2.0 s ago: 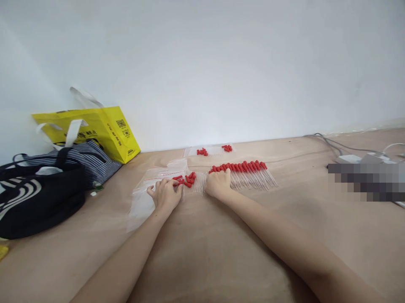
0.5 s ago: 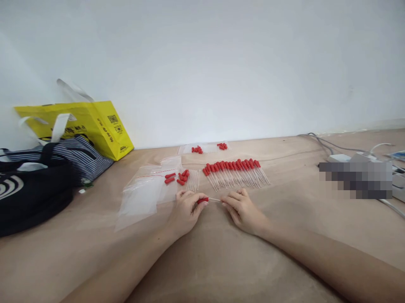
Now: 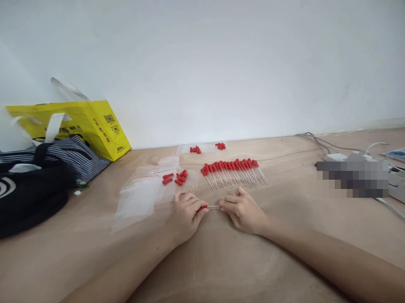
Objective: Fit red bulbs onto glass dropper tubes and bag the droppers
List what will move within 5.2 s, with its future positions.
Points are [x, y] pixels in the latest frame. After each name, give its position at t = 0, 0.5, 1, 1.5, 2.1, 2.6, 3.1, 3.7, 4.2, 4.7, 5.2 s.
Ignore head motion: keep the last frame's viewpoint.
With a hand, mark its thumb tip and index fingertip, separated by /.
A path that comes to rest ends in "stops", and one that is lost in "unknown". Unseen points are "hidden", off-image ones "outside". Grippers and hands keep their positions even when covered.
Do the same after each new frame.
red rubber bulb: [204, 207] [205, 211] [203, 207] [203, 206] [204, 175] stops
glass dropper tube: [215, 206] [215, 209] [213, 206] [214, 205] [211, 181] hidden hidden hidden hidden hidden hidden
left hand: [207, 208]/[208, 210] [209, 211]/[209, 214] [211, 208]/[209, 209] [210, 207]/[207, 209] [179, 182]/[175, 174] [180, 175]/[181, 171] [198, 179]/[196, 173] [196, 192]/[194, 181] [185, 197]/[182, 187] [186, 202]/[184, 190] [183, 194]/[179, 193]
right hand: [225, 207]/[223, 213] [223, 210]/[221, 215] [220, 209]/[216, 212] [219, 209]/[215, 211] [214, 185]/[210, 180] [202, 183]/[202, 184] [213, 183]/[212, 187] [208, 184]/[208, 185] [205, 180]/[209, 181] [233, 199]/[236, 202] [223, 202]/[228, 201]

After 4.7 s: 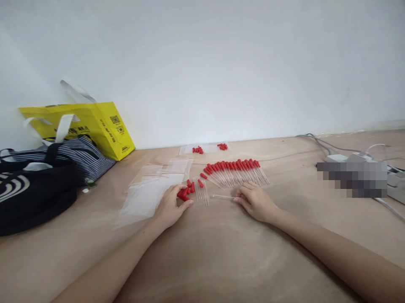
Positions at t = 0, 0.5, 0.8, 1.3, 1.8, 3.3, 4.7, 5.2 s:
red rubber bulb: hidden [180, 191] [175, 189] [206, 196] [209, 198] [205, 203] [206, 174] [204, 175]
glass dropper tube: [223, 197] [220, 199] [224, 192] [221, 195] [218, 198] [218, 202] [214, 179] hidden
left hand: [190, 200]/[188, 189] [187, 192]/[183, 192] [181, 185]/[180, 189] [202, 199]/[204, 191] [210, 201]/[214, 197] [210, 205]/[209, 205] [191, 194]/[187, 187] [196, 195]/[190, 189]
right hand: [236, 198]/[238, 201] [225, 200]/[230, 199] [229, 193]/[232, 196] [228, 196]/[220, 194] [225, 202]/[216, 198] [228, 203]/[224, 205] [217, 181]/[214, 178] [208, 183]/[212, 187]

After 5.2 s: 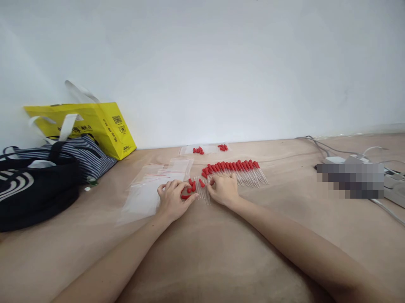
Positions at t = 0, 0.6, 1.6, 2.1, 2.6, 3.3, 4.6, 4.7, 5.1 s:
red rubber bulb: [202, 183] [200, 183] [205, 197] [207, 202] [208, 205] [212, 176] hidden hidden hidden
glass dropper tube: hidden hidden [216, 196] [218, 201] [218, 203] [221, 183] hidden hidden hidden
red rubber bulb: hidden hidden hidden hidden hidden hidden [189, 187] [190, 187] [198, 195]
left hand: [196, 194]/[191, 188] [203, 184]/[202, 184] [206, 198]/[209, 198] [211, 202]/[212, 204] [214, 206]/[215, 207] [199, 195]/[194, 180] [190, 191]/[193, 186] [189, 190]/[195, 184] [199, 198]/[197, 197]
right hand: [208, 183]/[212, 187] [212, 194]/[215, 194] [228, 201]/[218, 199] [231, 204]/[220, 206] [226, 204]/[219, 206] [228, 186]/[223, 188] [204, 189]/[209, 191] [204, 188]/[209, 191] [227, 195]/[226, 197]

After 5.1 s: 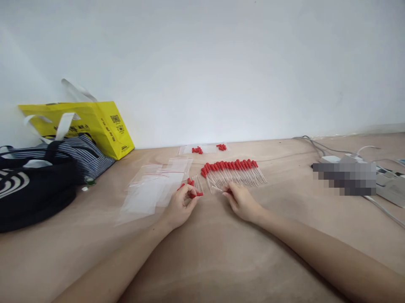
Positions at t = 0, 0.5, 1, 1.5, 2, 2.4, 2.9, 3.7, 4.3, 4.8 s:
red rubber bulb: [197, 194] [204, 195] [204, 197] [205, 202] [207, 208] [205, 206] [202, 206] [207, 169] hidden hidden
glass dropper tube: [218, 189] [216, 195] [215, 197] [214, 201] [216, 206] [214, 204] [215, 205] [215, 175] hidden hidden
left hand: [198, 197]/[196, 196] [204, 199]/[206, 190] [206, 199]/[210, 196] [208, 202]/[209, 206] [211, 207]/[210, 211] [212, 206]/[210, 209] [208, 206]/[205, 209] [190, 189]/[187, 180] [193, 186]/[189, 188] [186, 182]/[185, 183]
right hand: [226, 194]/[225, 195] [226, 201]/[219, 199] [226, 202]/[218, 201] [229, 203]/[221, 205] [223, 206]/[218, 208] [218, 204]/[215, 208] [223, 205]/[221, 207] [221, 176]/[221, 182] [206, 177]/[209, 180] [201, 183]/[202, 185]

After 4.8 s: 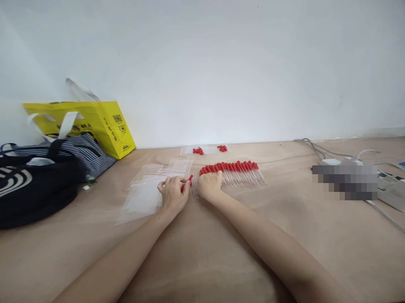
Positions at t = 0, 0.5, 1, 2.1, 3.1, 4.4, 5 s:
red rubber bulb: [189, 179] [205, 193] [205, 198] [208, 207] [207, 172] hidden hidden
glass dropper tube: hidden [226, 192] [220, 199] [219, 206] [213, 178] hidden hidden
red rubber bulb: hidden hidden hidden hidden hidden [189, 187] [207, 199]
glass dropper tube: hidden hidden hidden hidden hidden [209, 178] [220, 199]
left hand: [187, 182]/[186, 183] [202, 195]/[207, 194] [208, 199]/[209, 198] [215, 207]/[215, 210] [186, 187]/[186, 184] [186, 190]/[190, 187] [209, 202]/[211, 199]
right hand: [201, 184]/[202, 185] [237, 196]/[229, 191] [229, 204]/[219, 202] [226, 206]/[220, 208] [216, 179]/[215, 176] [213, 182]/[212, 184] [229, 203]/[220, 202]

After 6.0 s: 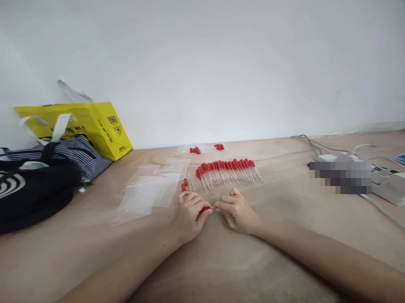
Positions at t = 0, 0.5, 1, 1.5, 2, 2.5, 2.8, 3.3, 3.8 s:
red rubber bulb: [205, 210] [203, 188] [206, 168] hidden hidden hidden hidden hidden hidden
glass dropper tube: [215, 209] [215, 192] [211, 174] hidden hidden hidden hidden hidden hidden
red rubber bulb: hidden hidden [184, 189] [184, 189] [184, 189] [180, 183] [178, 181] [186, 189] [199, 195]
glass dropper tube: hidden hidden hidden hidden hidden hidden hidden [202, 186] [211, 193]
left hand: [211, 209]/[210, 212] [198, 192]/[196, 181] [190, 190]/[187, 182] [189, 190]/[186, 183] [188, 189]/[185, 187] [179, 187]/[182, 184] [175, 186]/[179, 180] [188, 190]/[190, 188] [200, 198]/[203, 199]
right hand: [222, 208]/[215, 211] [224, 195]/[219, 195] [215, 176]/[214, 174] [213, 204]/[214, 184] [198, 194]/[201, 177] [188, 186]/[195, 184] [188, 184]/[193, 183] [215, 188]/[208, 187] [227, 198]/[218, 196]

